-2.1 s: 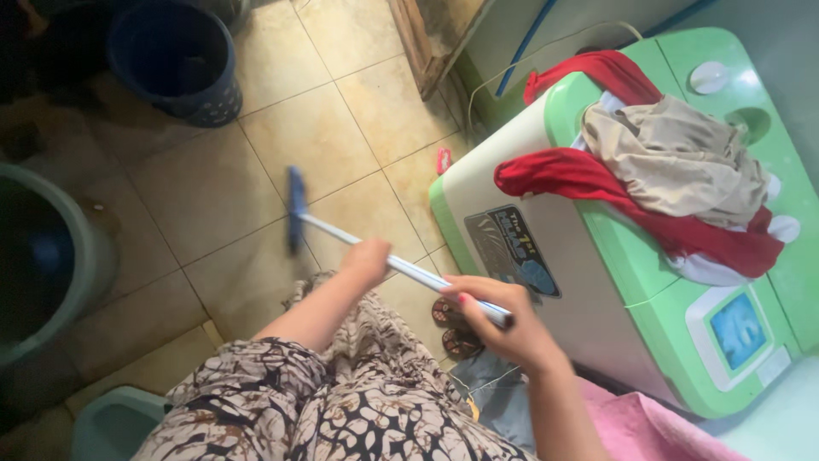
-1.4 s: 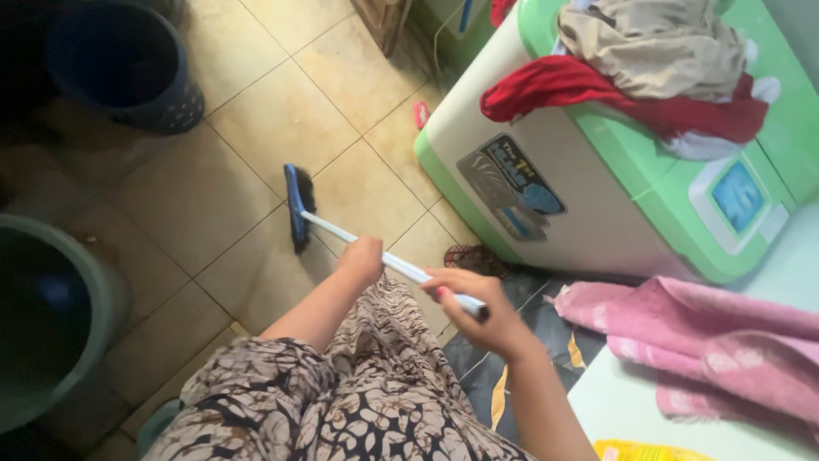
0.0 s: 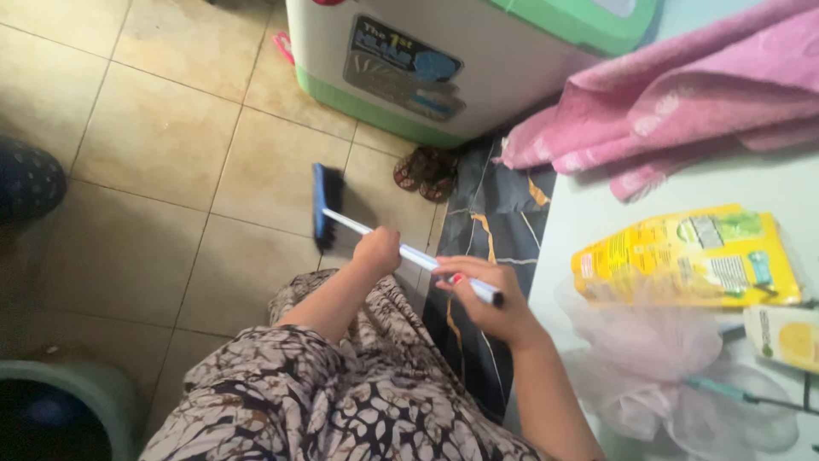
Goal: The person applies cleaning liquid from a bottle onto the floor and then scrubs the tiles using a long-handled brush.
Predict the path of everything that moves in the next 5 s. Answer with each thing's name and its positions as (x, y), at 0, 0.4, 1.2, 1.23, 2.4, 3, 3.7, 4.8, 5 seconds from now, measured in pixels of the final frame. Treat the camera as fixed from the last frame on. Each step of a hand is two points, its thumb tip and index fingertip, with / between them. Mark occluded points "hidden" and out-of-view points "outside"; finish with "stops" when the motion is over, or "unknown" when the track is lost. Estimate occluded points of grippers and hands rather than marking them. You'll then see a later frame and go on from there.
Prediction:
long-handled blue floor brush: (363, 230) (436, 251) (473, 266) (470, 264) (410, 223) (341, 182) (343, 149) (325, 99) (331, 76)
left hand: (395, 250)/(394, 247) (458, 279)/(457, 273) (474, 297)/(476, 286) (471, 296)/(472, 285) (425, 252)/(426, 247) (391, 208)/(385, 204) (389, 172)/(385, 170) (367, 122)/(363, 124) (374, 102)/(370, 103)
right hand: (456, 276)/(437, 273) (519, 328)/(508, 316) (516, 338)/(508, 323) (514, 334)/(506, 319) (463, 294)/(452, 280) (462, 207)/(434, 214) (421, 161)/(398, 159) (435, 57)/(419, 74) (451, 19)/(435, 42)

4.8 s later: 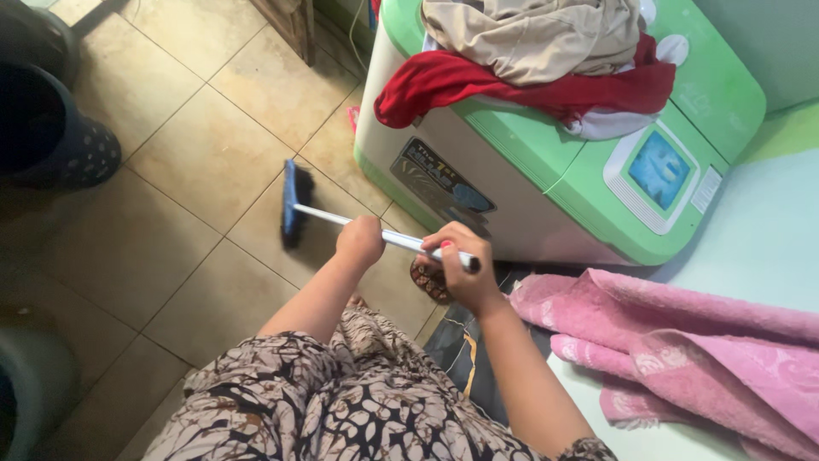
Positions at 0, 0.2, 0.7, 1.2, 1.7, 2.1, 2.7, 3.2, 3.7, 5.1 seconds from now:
long-handled blue floor brush: (343, 220) (353, 209) (288, 193) (263, 146) (217, 109) (195, 133) (267, 44) outside outside outside
wooden door: (292, 23) (292, 23) (292, 23) (292, 23) (292, 23) (292, 23) (292, 23) (292, 23) (292, 23) outside
left hand: (382, 238)/(378, 238) (393, 228)/(390, 226) (335, 213)/(335, 213) (312, 170)/(315, 172) (289, 140)/(291, 144) (264, 155)/(266, 158) (315, 85)/(317, 88) (343, 40)/(340, 43) (339, 23)/(333, 28) outside
right hand: (445, 243)/(427, 248) (466, 227)/(447, 236) (390, 197)/(369, 206) (309, 134)/(303, 148) (261, 88)/(252, 97) (280, 86)/(267, 104) outside/(295, 7) outside outside outside

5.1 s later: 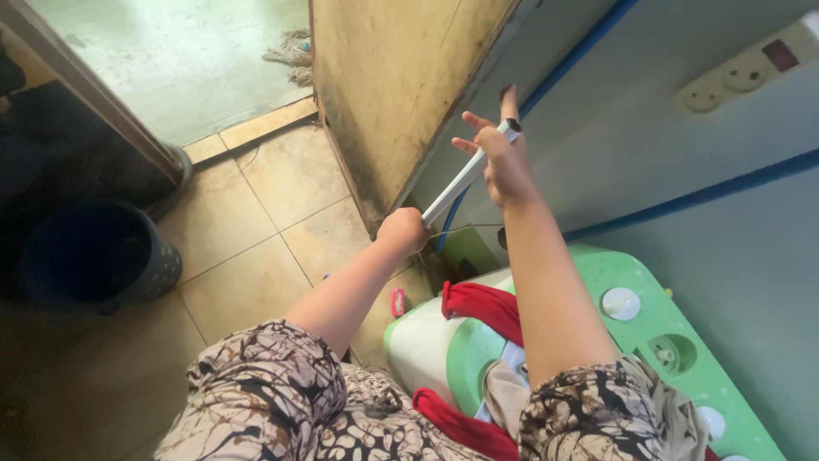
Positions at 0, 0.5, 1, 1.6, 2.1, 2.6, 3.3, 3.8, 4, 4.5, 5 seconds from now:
long-handled blue floor brush: (435, 209) (422, 200) (386, 218) (394, 253) (362, 265) (331, 268) (324, 240) (354, 192) (352, 192) (371, 136) (379, 121)
wooden door: (399, 92) (394, 94) (334, 122) (215, 93) stops
left hand: (430, 230)/(417, 229) (404, 232)/(401, 224) (380, 243)/(372, 236) (416, 274)/(412, 272) (392, 278)/(387, 281) (354, 273)/(352, 272) (354, 246)/(349, 244) (382, 202)/(384, 205) (373, 203)/(370, 203) (388, 158)/(381, 158) (397, 146)/(389, 143)
right hand: (483, 136)/(508, 88) (470, 126)/(473, 72) (398, 163)/(381, 117) (412, 268)/(412, 258) (423, 276)/(420, 269) (387, 261)/(384, 269) (370, 222)/(369, 220) (364, 188)/(368, 173) (400, 161)/(395, 161) (393, 122)/(394, 114) (416, 91)/(415, 86)

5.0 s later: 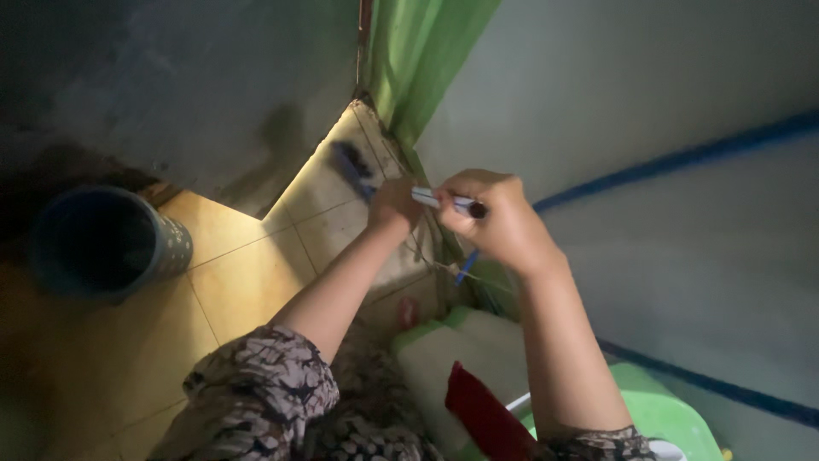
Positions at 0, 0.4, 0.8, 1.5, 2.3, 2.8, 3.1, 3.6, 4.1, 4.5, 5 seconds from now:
long-handled blue floor brush: (397, 193) (396, 189) (386, 194) (324, 275) (303, 366) (307, 372) (345, 416) (358, 449) outside outside outside
left hand: (419, 200)/(411, 193) (402, 196)/(399, 189) (408, 199)/(406, 194) (362, 263)/(360, 261) (347, 343)/(349, 335) (358, 341)/(351, 337) (380, 416)/(377, 401) (399, 414)/(393, 409) outside/(431, 458) outside/(433, 446) (387, 440)/(384, 431)
right hand: (443, 205)/(443, 193) (415, 209)/(411, 195) (429, 206)/(424, 193) (371, 320)/(366, 299) outside/(287, 450) (357, 457)/(356, 443) outside outside outside outside outside

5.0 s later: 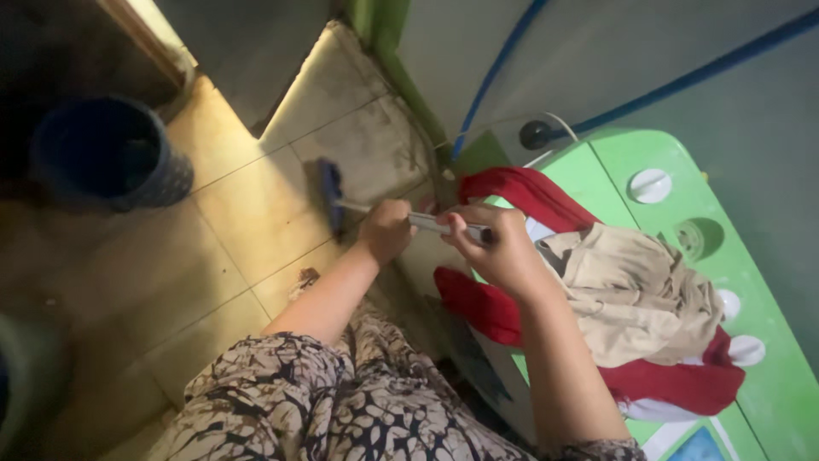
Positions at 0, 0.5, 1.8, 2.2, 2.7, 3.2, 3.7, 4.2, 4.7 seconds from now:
long-handled blue floor brush: (384, 214) (310, 249) (114, 149) (117, 140) (165, 146) (196, 146) (222, 134) (302, 66) (369, 40)
wooden door: (253, 51) (253, 51) outside outside outside outside outside outside outside
left hand: (410, 227)/(406, 223) (342, 238)/(343, 240) (206, 162)/(203, 158) (207, 153)/(209, 151) (246, 158)/(251, 155) (271, 161)/(266, 162) (293, 148)/(292, 148) (360, 81)/(352, 98) (405, 65)/(400, 74)
right hand: (451, 222)/(447, 220) (380, 253)/(376, 251) (83, 159)/(90, 156) (63, 131)/(85, 141) (111, 130)/(131, 143) (126, 118)/(159, 142) (182, 105)/(198, 120) (290, 16)/(300, 22) outside

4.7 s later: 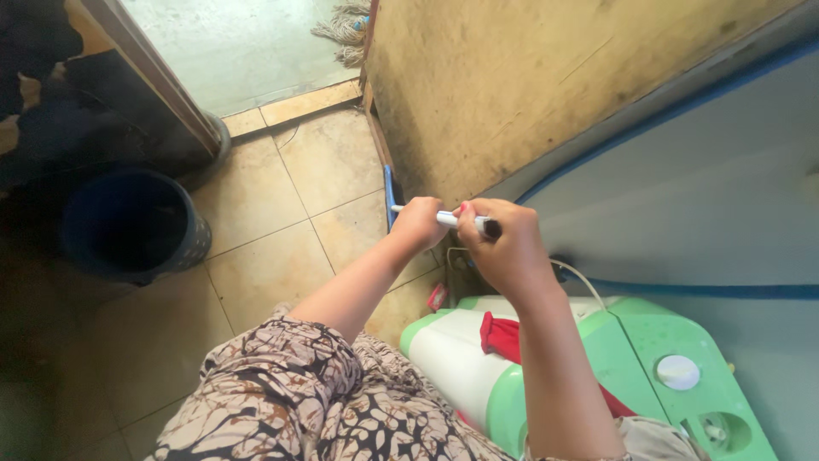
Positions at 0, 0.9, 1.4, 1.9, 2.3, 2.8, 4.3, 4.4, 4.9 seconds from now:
long-handled blue floor brush: (422, 214) (390, 183) (380, 113) (368, 71) (365, 62) (357, 59) (353, 42) (355, 43) (321, 55)
wooden door: (525, 79) (553, 57) stops
left hand: (449, 216)/(442, 220) (407, 193)/(407, 192) (406, 139)/(403, 138) (395, 104)/(394, 104) (393, 103)/(387, 100) (380, 99)/(378, 100) (387, 89)/(382, 85) (387, 84)/(381, 81) (366, 97)/(360, 95)
right hand: (464, 211)/(464, 211) (408, 185)/(412, 185) (407, 91)/(410, 92) (393, 46)/(393, 42) (379, 42)/(377, 38) (363, 42)/(357, 36) (371, 23)/(363, 14) (361, 30)/(357, 22) (370, 14)/(358, 4)

